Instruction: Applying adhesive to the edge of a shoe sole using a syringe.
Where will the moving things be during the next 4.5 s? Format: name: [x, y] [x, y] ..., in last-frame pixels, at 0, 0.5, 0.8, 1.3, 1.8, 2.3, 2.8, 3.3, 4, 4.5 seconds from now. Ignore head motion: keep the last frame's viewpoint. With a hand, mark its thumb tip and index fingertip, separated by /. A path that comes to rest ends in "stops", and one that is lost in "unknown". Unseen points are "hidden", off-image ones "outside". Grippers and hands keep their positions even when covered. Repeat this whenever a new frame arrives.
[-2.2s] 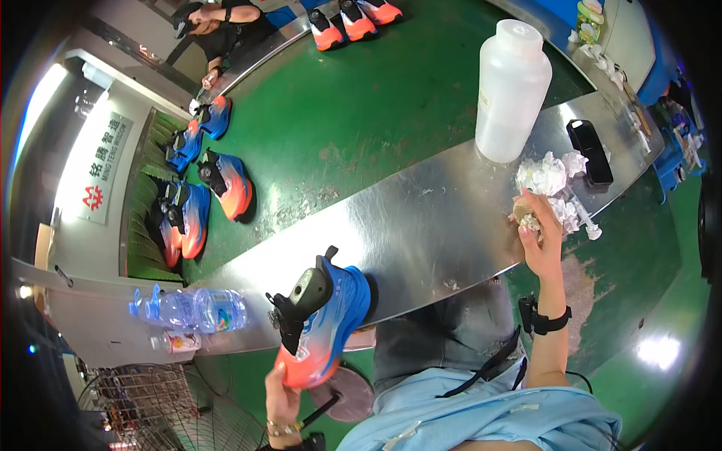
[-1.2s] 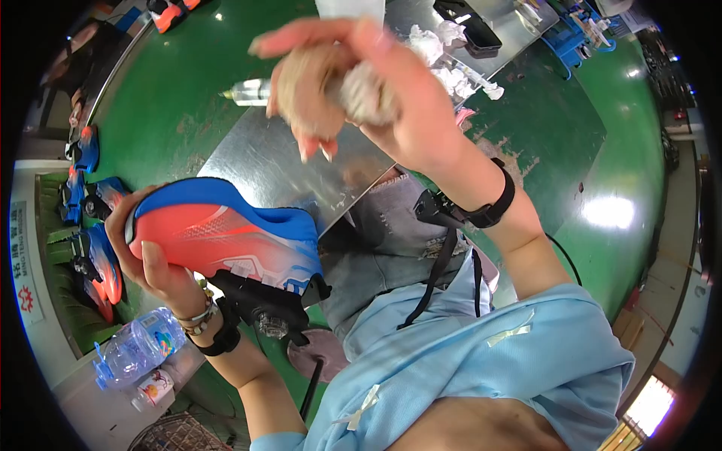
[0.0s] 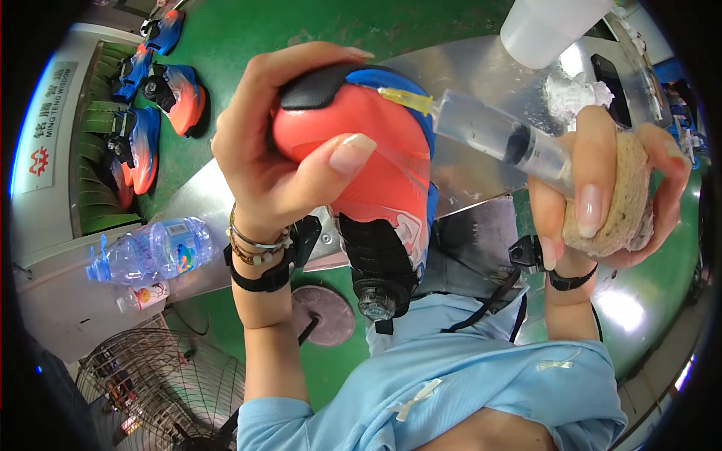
syringe with padded grip: [513, 144] [468, 162] [458, 191] [458, 209] [468, 208] [450, 191] [453, 216] [484, 264] [554, 252] [540, 240]
orange and blue sneaker: [367, 175] outside [422, 50] [350, 148] [337, 168] [341, 194] [382, 224] [379, 220] [425, 188] [424, 163]
left hand: [362, 140]/[330, 48] [290, 118]/[282, 67] [266, 111]/[248, 76] [214, 93]/[196, 71] [210, 111]/[205, 98] [252, 252]/[254, 236] [369, 298]/[376, 272] [395, 286]/[417, 250] [449, 221]/[460, 159] [457, 184]/[472, 129]
right hand: [681, 177]/[678, 172] [589, 165]/[534, 169] [551, 186]/[492, 185] [546, 192]/[487, 198] [547, 207]/[489, 212] [522, 185]/[458, 184] [528, 200]/[461, 206] [578, 271]/[519, 233] [644, 311]/[613, 294] [613, 354]/[577, 311]

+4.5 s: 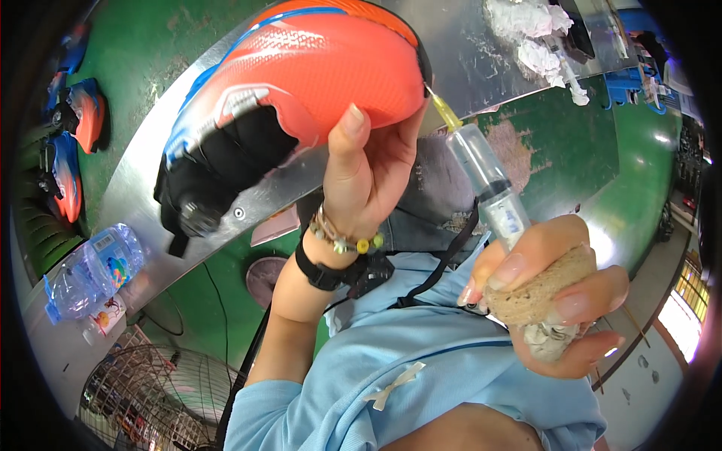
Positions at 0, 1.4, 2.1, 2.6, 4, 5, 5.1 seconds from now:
syringe with padded grip: [493, 189] [552, 72] [541, 66] [568, 93] [594, 92] [391, 107] [401, 123]
orange and blue sneaker: [293, 101] [68, 126] [89, 99] stops
orange and blue sneaker: hidden hidden hidden hidden [223, 18] [246, 38] [251, 55]
left hand: [349, 120]/[382, 50] [77, 138]/[80, 134] outside unknown
right hand: [610, 358]/[560, 303] [583, 129]/[560, 91] [581, 110]/[550, 85] [600, 131]/[568, 104] unknown

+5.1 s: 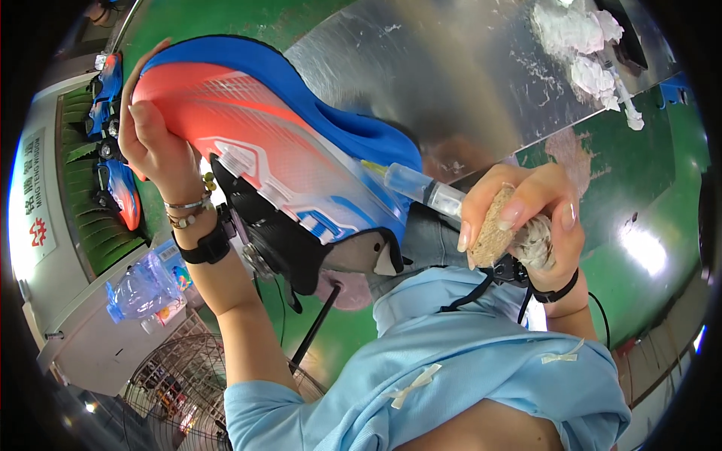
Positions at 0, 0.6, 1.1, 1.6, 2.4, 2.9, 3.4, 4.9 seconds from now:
syringe with padded grip: [434, 195] [463, 191] [432, 166] [429, 201] [532, 276] [558, 268] [539, 255] [603, 106]
orange and blue sneaker: [280, 152] [292, 149] [303, 155] [344, 189] [364, 165] [376, 139] [354, 89] [167, 70]
left hand: [133, 96]/[155, 56] [156, 104]/[173, 89] [224, 228]/[241, 226] [352, 288]/[352, 252] [435, 238]/[453, 160] [449, 192]/[477, 111] [421, 116]/[460, 103] [150, 103]/[170, 92]
right hand: [574, 204]/[500, 217] [572, 204]/[509, 214] [530, 168]/[463, 168] [537, 181]/[460, 185] [643, 373]/[633, 308] [603, 434]/[617, 356] [567, 428]/[560, 367] [633, 163]/[612, 119]

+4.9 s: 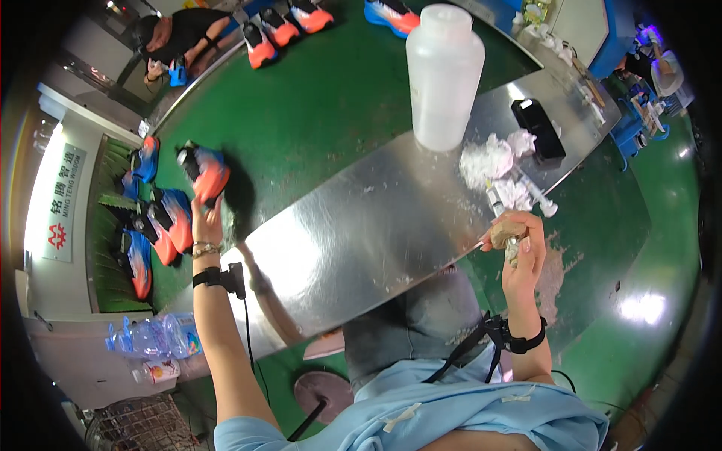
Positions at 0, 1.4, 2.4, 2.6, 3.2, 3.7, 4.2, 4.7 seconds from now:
syringe with padded grip: [500, 211] [522, 209] [501, 236] [463, 288] [446, 275] [394, 266] [392, 285] [413, 292]
orange and blue sneaker: [205, 173] [193, 180] stops
orange and blue sneaker: [391, 16] [437, 28] [273, 329] [288, 325] [333, 281] [309, 257] [307, 259] [305, 264]
left hand: [194, 196]/[209, 193] [318, 93]/[321, 96] [228, 264]/[218, 234] [302, 291]/[278, 208] [324, 316]/[296, 199] [244, 227]/[240, 170] [210, 198]/[224, 163] [209, 207]/[215, 193]
right hand: [528, 239]/[512, 217] [533, 227]/[512, 216] [562, 243]/[515, 228] [613, 316]/[545, 330] [574, 274]/[538, 314] [504, 251]/[453, 291] [471, 263]/[420, 302] [484, 275]/[435, 308]

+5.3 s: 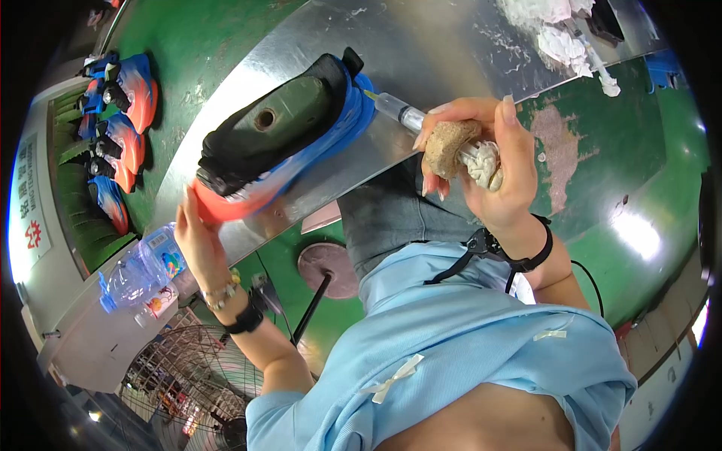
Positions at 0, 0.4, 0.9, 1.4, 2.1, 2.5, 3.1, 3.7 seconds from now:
syringe with padded grip: [411, 117] [394, 146] [398, 165] [451, 236] [540, 208] [538, 189] [524, 172] [537, 68]
orange and blue sneaker: [284, 138] [310, 161] [326, 163] [324, 162] [356, 118] [356, 105] [331, 55] [129, 86]
left hand: [186, 194]/[198, 188] [281, 252]/[292, 237] [337, 262]/[338, 227] [376, 241]/[399, 192] [424, 148]/[452, 97] [425, 106]/[455, 69] [407, 42]/[441, 38] [129, 110]/[145, 101]
right hand: [513, 103]/[432, 119] [500, 122]/[418, 145] [502, 128]/[414, 153] [590, 253]/[495, 252] [651, 302]/[591, 290] [643, 310]/[565, 296] [614, 302]/[541, 258] [540, 67]/[529, 41]

